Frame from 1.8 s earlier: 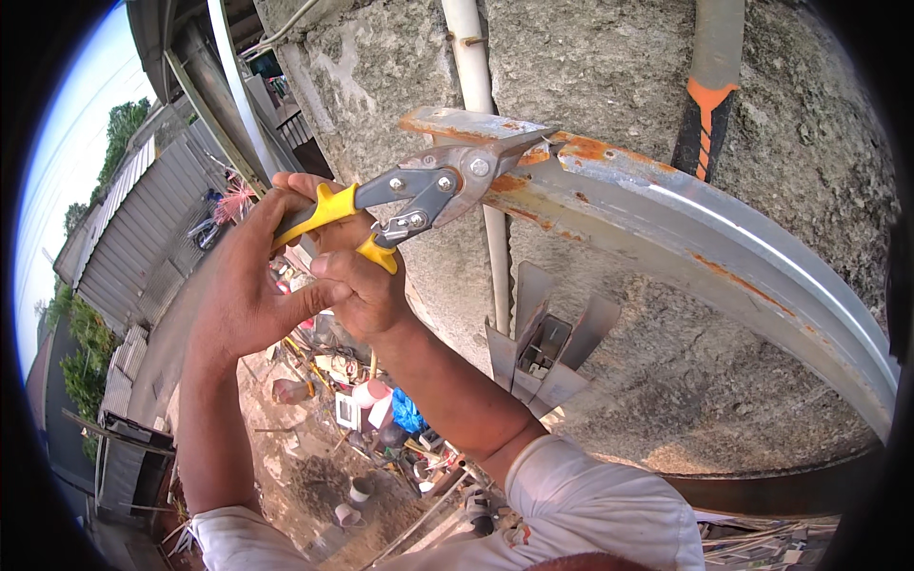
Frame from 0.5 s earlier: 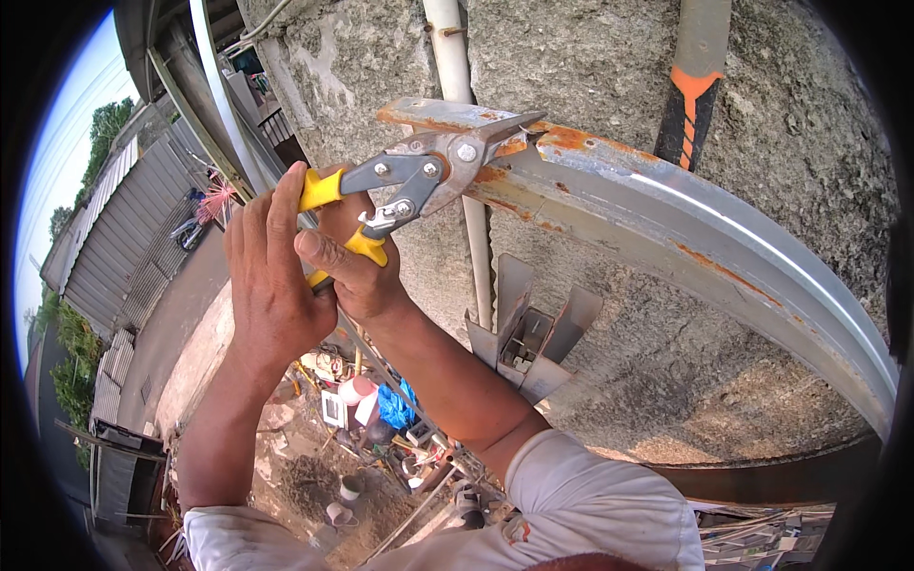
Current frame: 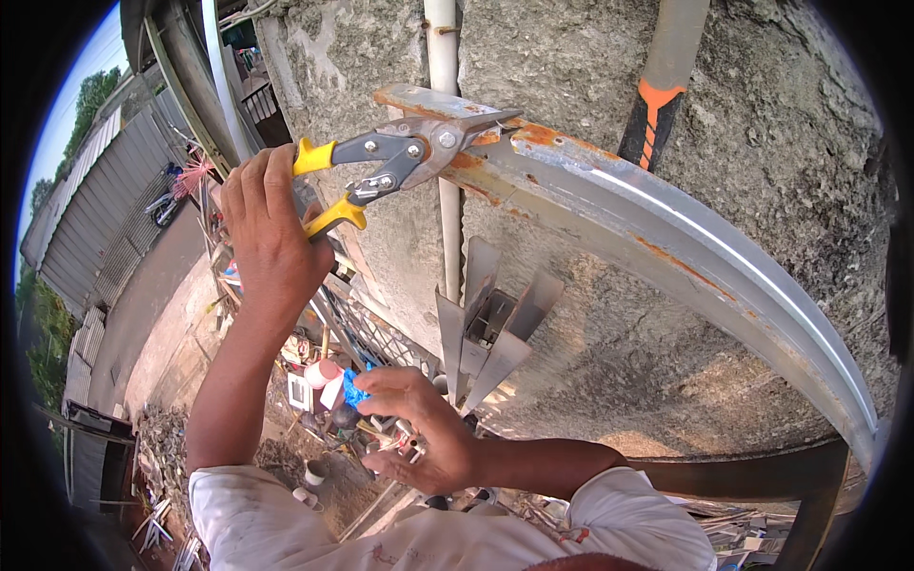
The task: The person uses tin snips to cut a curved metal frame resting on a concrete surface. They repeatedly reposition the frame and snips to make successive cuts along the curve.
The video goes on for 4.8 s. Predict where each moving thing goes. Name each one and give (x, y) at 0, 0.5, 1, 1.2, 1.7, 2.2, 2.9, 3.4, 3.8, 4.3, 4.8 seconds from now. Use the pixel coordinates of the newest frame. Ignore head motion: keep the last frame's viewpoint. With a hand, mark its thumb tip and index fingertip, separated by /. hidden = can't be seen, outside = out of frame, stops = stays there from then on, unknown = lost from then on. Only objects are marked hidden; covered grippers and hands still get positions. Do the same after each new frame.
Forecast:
yellow-handled tin snips: (388, 160) (393, 154) (381, 164) (377, 173) (364, 153) (381, 182) (380, 172) (393, 209) (368, 161) (359, 147) (402, 208)
left hand: (303, 207)/(294, 145) (299, 206)/(307, 143) (287, 225)/(309, 173) (298, 229)/(304, 183) (270, 211)/(292, 171) (311, 245)/(314, 206) (304, 223)/(314, 189) (338, 275)/(336, 232) (275, 199)/(296, 166) (264, 183)/(286, 152) (339, 270)/(336, 234)

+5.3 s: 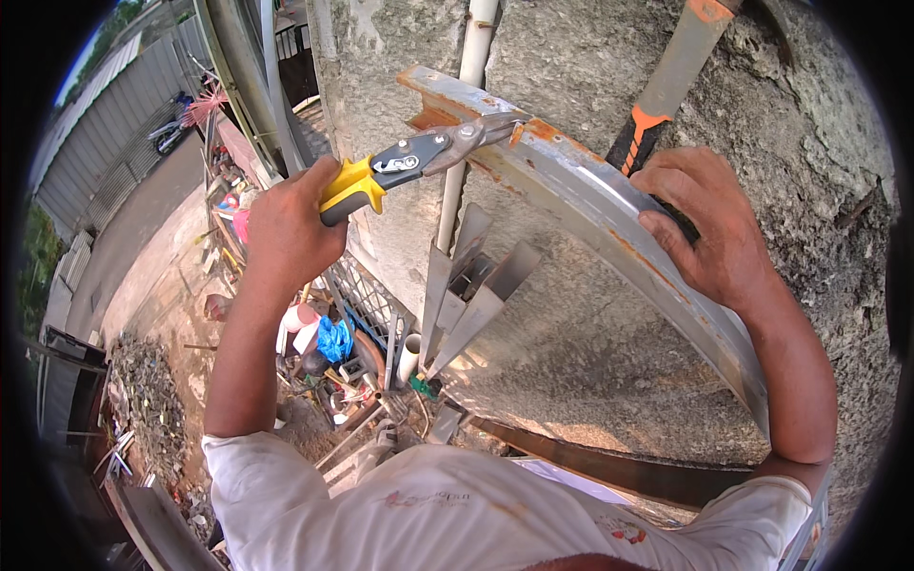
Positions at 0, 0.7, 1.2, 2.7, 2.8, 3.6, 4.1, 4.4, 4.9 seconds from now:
yellow-handled tin snips: (404, 160) (397, 138) (391, 141) (393, 151) (395, 151) (411, 149) (406, 147) (406, 151) (392, 135)
left hand: (343, 210)/(335, 176) (348, 141)/(329, 157) (344, 146)/(319, 162) (344, 158)/(314, 169) (345, 162)/(317, 171) (356, 135)/(340, 129) (322, 235)/(334, 117) (344, 216)/(331, 120) (323, 184)/(329, 104)
right hand: (652, 219)/(646, 181) (660, 238)/(659, 200) (352, 286)/(361, 259) (320, 180)/(327, 162) (321, 184)/(330, 164) (360, 179)/(346, 190) (354, 172)/(337, 176) (374, 181)/(357, 178) (441, 444)/(476, 391)

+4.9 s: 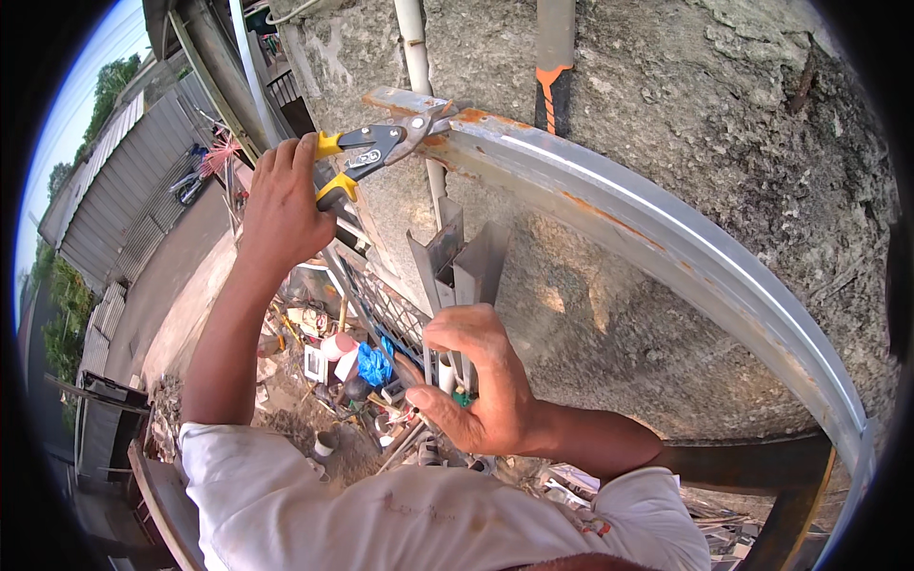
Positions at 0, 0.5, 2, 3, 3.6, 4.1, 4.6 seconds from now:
yellow-handled tin snips: (368, 150) (370, 158) (370, 194) (720, 124) (712, 109) (717, 94) (685, 103)
left hand: (317, 198)/(312, 133) (330, 200)/(325, 154) (366, 252)/(368, 233) (669, 253)/(658, 189) (691, 257)/(670, 197) (392, 61)/(387, 62) (421, 82)/(411, 98)
right hand: (409, 398)/(425, 338) (666, 150)/(690, 87) (607, 162)/(608, 124) (702, 260)/(632, 29) (691, 160)/(639, 58) (717, 127)/(661, 60) (684, 146)/(635, 91)

